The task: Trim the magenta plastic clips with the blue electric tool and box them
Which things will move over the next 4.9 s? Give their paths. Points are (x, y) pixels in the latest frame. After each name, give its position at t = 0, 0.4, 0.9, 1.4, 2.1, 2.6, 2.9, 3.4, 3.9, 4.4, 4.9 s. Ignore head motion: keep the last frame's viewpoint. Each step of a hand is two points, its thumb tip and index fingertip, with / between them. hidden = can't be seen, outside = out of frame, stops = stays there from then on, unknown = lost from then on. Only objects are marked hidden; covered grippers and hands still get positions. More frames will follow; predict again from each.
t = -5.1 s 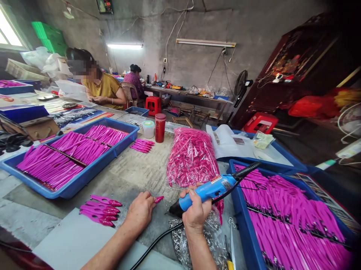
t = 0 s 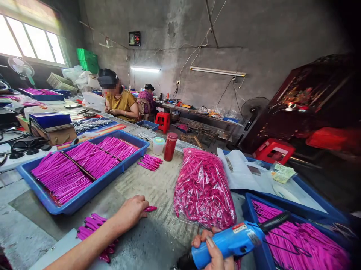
blue electric tool: hidden (229, 241) (228, 241) (228, 241) (227, 241) (213, 219) (193, 199) (186, 195) (180, 196) (179, 197) (204, 210)
magenta plastic clip: (149, 209) (151, 218) (152, 219) (156, 223) (157, 222) (158, 223) (159, 224) (159, 224) (159, 225) (159, 225) (162, 224)
left hand: (145, 213)/(145, 214) (146, 222)/(145, 223) (148, 220)/(145, 224) (151, 228)/(150, 231) (151, 228)/(150, 232) (153, 227)/(152, 233) (153, 227)/(154, 234) (153, 227)/(156, 232) (151, 229)/(155, 234) (151, 227)/(156, 233) (156, 227)/(158, 233)

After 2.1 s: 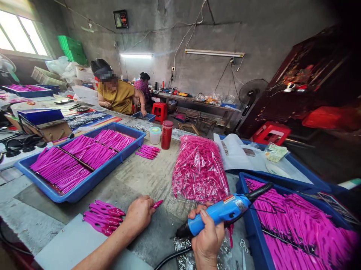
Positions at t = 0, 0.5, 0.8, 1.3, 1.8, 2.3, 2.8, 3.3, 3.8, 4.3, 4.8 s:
blue electric tool: (219, 213) (205, 196) (187, 180) (180, 177) (175, 179) (174, 179) (196, 188) (196, 187) (188, 181) (184, 178) (183, 177)
left hand: (151, 210)/(151, 213) (153, 209)/(153, 213) (153, 209)/(154, 214) (153, 209)/(156, 213) (152, 210)/(156, 214) (151, 208)/(156, 213) (156, 208)/(158, 214) stops
right hand: (203, 209)/(209, 207) (188, 194)/(196, 190) (169, 182)/(180, 178) (163, 181)/(173, 176) (158, 184)/(167, 178) (158, 184)/(167, 179) (178, 188)/(188, 182) (178, 187)/(187, 183) (171, 181)/(181, 178) (168, 180)/(178, 179) (167, 180)/(177, 178)

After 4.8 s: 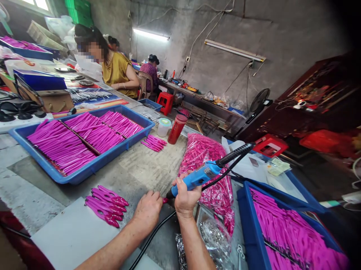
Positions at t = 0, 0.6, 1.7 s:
blue electric tool: (196, 178) (181, 165) (241, 232)
bunch of magenta plastic clips: (107, 205) (107, 205) (110, 212)
left hand: (158, 202)/(160, 206) (158, 202)/(160, 206) (111, 206)/(112, 205)
right hand: (179, 178)/(188, 177) (168, 173)/(174, 171) (214, 225)/(222, 218)

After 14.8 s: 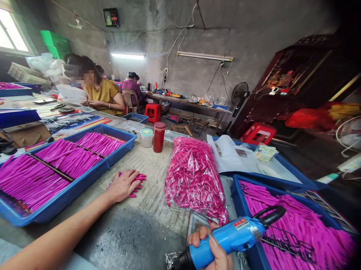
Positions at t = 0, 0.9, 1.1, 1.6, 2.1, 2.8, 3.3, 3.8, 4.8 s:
left hand: (139, 180)/(140, 174) (157, 243)/(163, 226) (150, 225)/(155, 215) (156, 227)/(160, 212) (144, 236)/(148, 221) (140, 249)/(145, 232) (135, 240)/(140, 227) (138, 239)/(143, 225) (137, 254)/(144, 235)

